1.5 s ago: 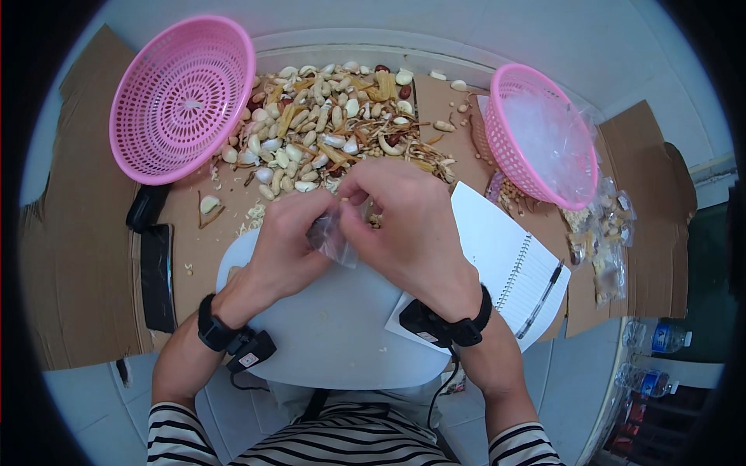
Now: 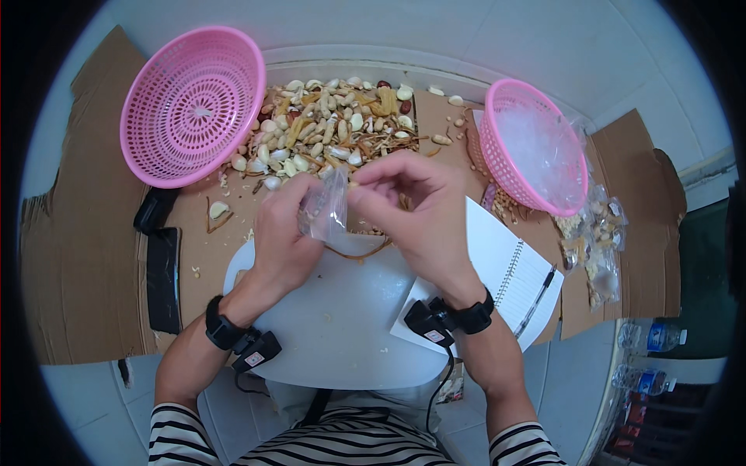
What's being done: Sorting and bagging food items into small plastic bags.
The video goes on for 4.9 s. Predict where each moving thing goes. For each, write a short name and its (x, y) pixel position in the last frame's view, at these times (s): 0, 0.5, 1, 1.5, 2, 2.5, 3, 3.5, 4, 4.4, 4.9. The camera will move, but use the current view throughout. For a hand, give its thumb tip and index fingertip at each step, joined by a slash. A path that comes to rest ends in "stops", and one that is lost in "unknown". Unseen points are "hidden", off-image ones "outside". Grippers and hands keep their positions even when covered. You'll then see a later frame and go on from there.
small clear plastic bag of soybeans: (324, 210) (323, 217) (325, 219) (315, 210) (338, 182) (361, 181) (337, 193) (314, 148) (322, 135) (330, 144) (327, 146)
left hand: (335, 212)/(323, 202) (342, 218)/(326, 205) (343, 220)/(329, 209) (344, 216)/(327, 197) (328, 212)/(313, 189) (330, 209)/(307, 168) (342, 216)/(329, 183) (331, 172)/(298, 150) (335, 159)/(303, 133) (343, 166)/(312, 140) (338, 169)/(311, 143)
right hand: (353, 191)/(354, 182) (338, 218)/(333, 205) (339, 218)/(338, 206) (327, 230)/(330, 226) (356, 190)/(359, 196) (367, 171)/(374, 149) (346, 210)/(340, 176) (424, 134)/(426, 129) (412, 212)/(432, 209) (416, 198)/(429, 195) (411, 208)/(419, 202)

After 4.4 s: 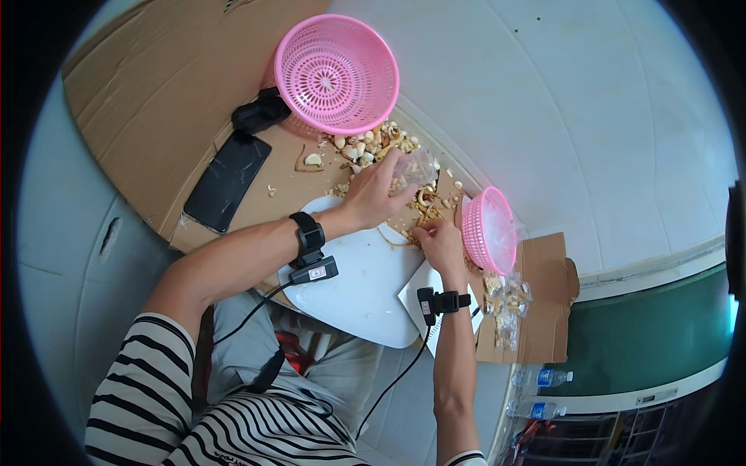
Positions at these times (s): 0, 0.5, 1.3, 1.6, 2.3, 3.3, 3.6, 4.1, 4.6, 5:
small clear plastic bag of soybeans: (414, 172) (412, 173) (395, 183) (388, 188) (388, 187) (404, 203) (400, 195) (396, 205) (395, 212) (390, 192)
left hand: (415, 188)/(402, 163) (413, 188)/(400, 164) (396, 201)/(398, 178) (389, 202)/(388, 184) (389, 203)/(387, 187) (402, 213)/(398, 191) (394, 209)/(394, 189) (390, 214)/(395, 196) (395, 218)/(398, 200) (391, 204)/(392, 188)
right hand: (418, 230)/(425, 232) (413, 235)/(416, 234) (401, 237)/(401, 234) (398, 238)/(398, 234) (402, 234)/(401, 230) (423, 233)/(422, 231) (438, 204)/(436, 201) (424, 213)/(426, 208) (412, 217)/(419, 222) (432, 206)/(430, 208)

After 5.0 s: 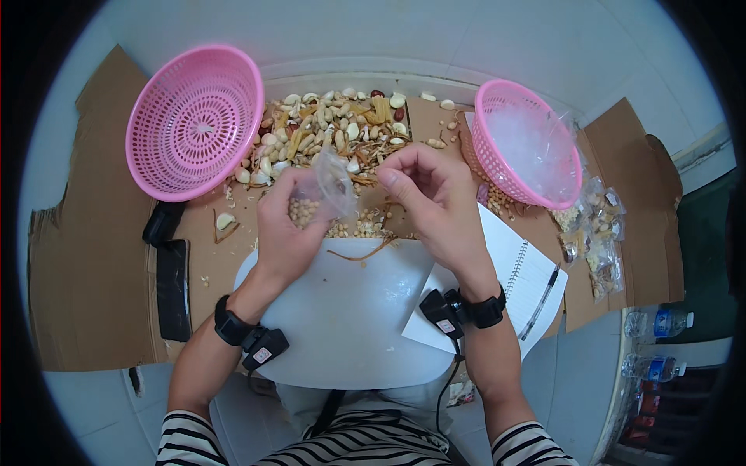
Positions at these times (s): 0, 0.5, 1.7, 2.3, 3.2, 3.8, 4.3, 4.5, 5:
small clear plastic bag of soybeans: (324, 192) (316, 189) (317, 190) (331, 198) (338, 208) (332, 191) (338, 187) (333, 188) (347, 187)
left hand: (336, 205)/(324, 187) (327, 203)/(317, 184) (325, 204)/(318, 184) (341, 209)/(328, 189) (349, 215)/(336, 197) (335, 200)/(329, 183) (337, 196)/(327, 184) (334, 199)/(326, 187) (342, 200)/(333, 182)
right hand: (375, 184)/(379, 185) (378, 233)/(384, 227) (392, 221)/(397, 217) (392, 205)/(394, 201) (368, 200)/(364, 191) (418, 250)/(438, 186) outside outside outside

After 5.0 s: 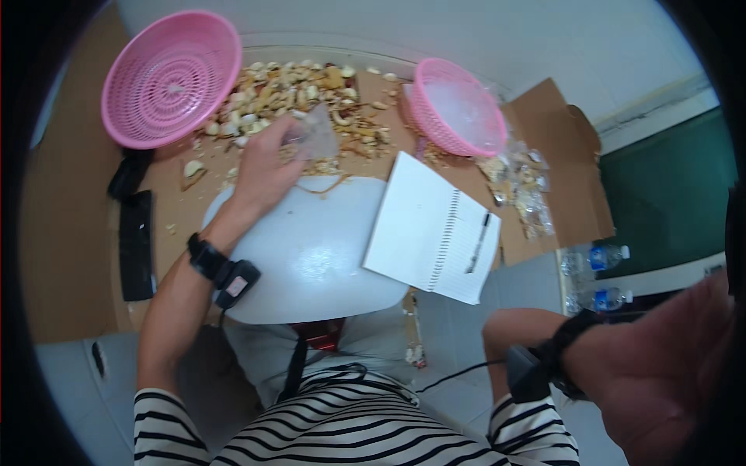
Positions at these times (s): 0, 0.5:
right hand: (558, 385)/(596, 343) (532, 396)/(589, 342)

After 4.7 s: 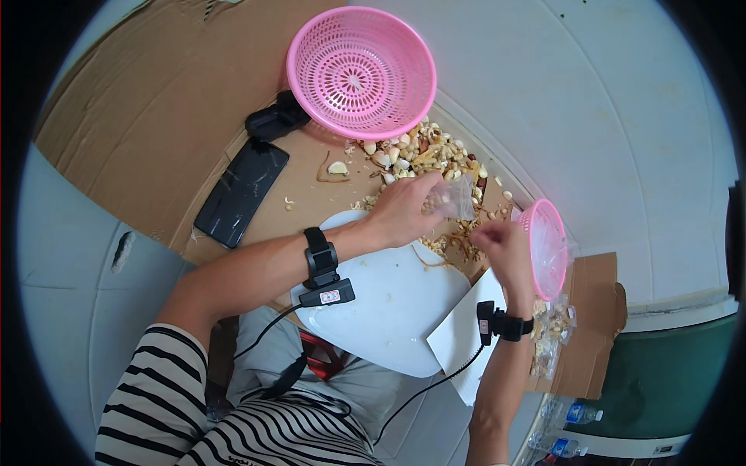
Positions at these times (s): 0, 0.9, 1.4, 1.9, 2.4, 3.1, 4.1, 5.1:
small clear plastic bag of soybeans: (451, 198) (451, 214) (450, 213) (450, 215) (453, 218) (452, 220) (409, 184) hidden
left hand: (451, 209)/(437, 194) (445, 224)/(438, 204) (448, 223)/(436, 207) (449, 224)/(436, 206) (449, 228)/(439, 208) (448, 227)/(439, 208) (408, 191)/(413, 180) (397, 195)/(404, 181)
right hand: (475, 231)/(474, 230) (470, 221)/(469, 223) (481, 243)/(482, 242) (473, 250)/(472, 247) (490, 242)/(490, 238) (471, 223)/(471, 218) (423, 224)/(425, 219) (443, 206)/(455, 207)

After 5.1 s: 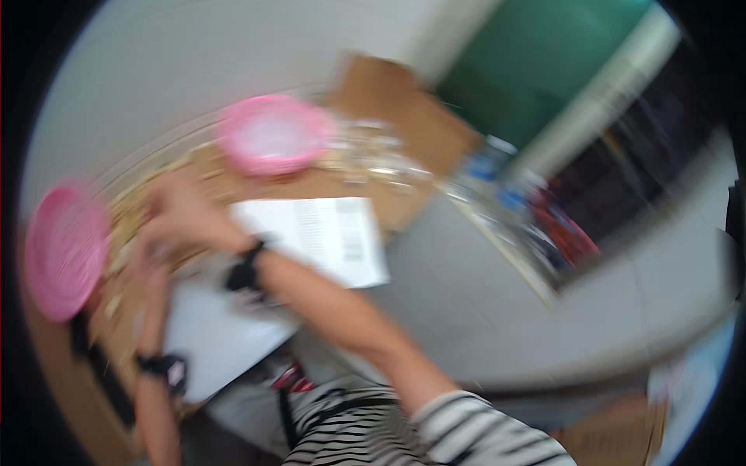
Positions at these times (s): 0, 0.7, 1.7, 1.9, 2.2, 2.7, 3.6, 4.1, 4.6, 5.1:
small clear plastic bag of soybeans: hidden (172, 232) (172, 231) (174, 236) (171, 236) (170, 234) (168, 250) (133, 253) (100, 256) (293, 298)
left hand: (162, 251)/(156, 237) (177, 246)/(163, 238) (178, 240)/(164, 236) (177, 242)/(163, 239) (177, 242)/(163, 240) (177, 240)/(163, 237) (174, 253)/(162, 246) (142, 249)/(139, 238) (106, 246)/(114, 242) (321, 296)/(277, 293)
right hand: (154, 236)/(164, 220) (172, 224)/(171, 222) (240, 199)/(239, 195) (231, 192)/(231, 188) (177, 222)/(177, 219) (228, 204)/(228, 195) (181, 224)/(182, 219) (174, 257)/(180, 254) (359, 339)/(362, 339) (353, 341)/(351, 342)

